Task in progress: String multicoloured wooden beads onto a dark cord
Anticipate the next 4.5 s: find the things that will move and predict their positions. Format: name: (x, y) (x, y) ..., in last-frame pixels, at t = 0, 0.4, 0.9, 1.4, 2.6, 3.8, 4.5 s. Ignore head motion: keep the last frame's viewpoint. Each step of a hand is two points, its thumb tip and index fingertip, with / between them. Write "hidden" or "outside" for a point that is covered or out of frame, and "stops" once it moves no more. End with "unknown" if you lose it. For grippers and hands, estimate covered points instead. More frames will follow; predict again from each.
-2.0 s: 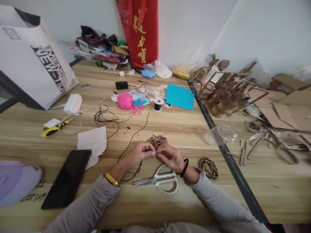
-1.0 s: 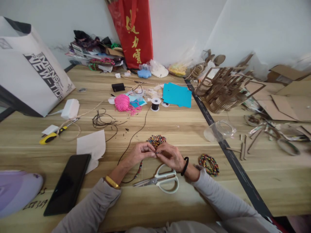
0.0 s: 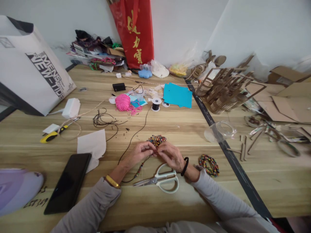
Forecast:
small wooden bead: hidden hidden hidden (161, 143) (157, 152) stops
right hand: (160, 154)/(157, 154) (159, 154)/(157, 153) (165, 146)/(162, 145) (162, 145)/(160, 145) (159, 153)/(157, 153) stops

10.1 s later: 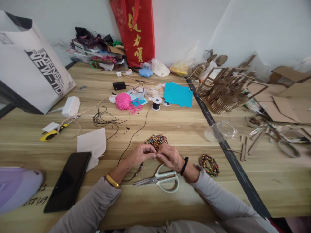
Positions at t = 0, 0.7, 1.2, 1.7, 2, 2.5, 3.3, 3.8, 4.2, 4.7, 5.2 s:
left hand: (158, 157)/(155, 156) (157, 154)/(155, 156) (157, 154)/(155, 156) (157, 155)/(155, 156) (159, 156)/(156, 156) (158, 156)/(155, 156) (157, 155)/(155, 155) (156, 151)/(154, 152) stops
right hand: (158, 156)/(159, 159) (160, 154)/(158, 156) (160, 154)/(158, 155) (160, 154)/(158, 156) (159, 153)/(159, 156) (159, 154)/(159, 156) (159, 154)/(158, 156) (166, 145)/(165, 146) (165, 146)/(165, 148) (164, 150)/(163, 152) (164, 151)/(163, 153)

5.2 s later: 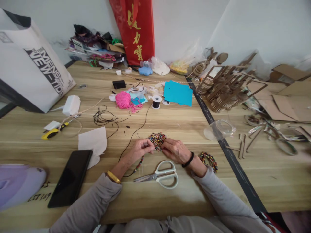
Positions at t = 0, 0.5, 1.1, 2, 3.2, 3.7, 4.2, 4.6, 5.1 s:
small wooden bead: (162, 147) (159, 149) (157, 150) (157, 151) (158, 151) (158, 151) (158, 151) (157, 152) hidden
right hand: (163, 149)/(162, 151) (160, 152)/(160, 152) stops

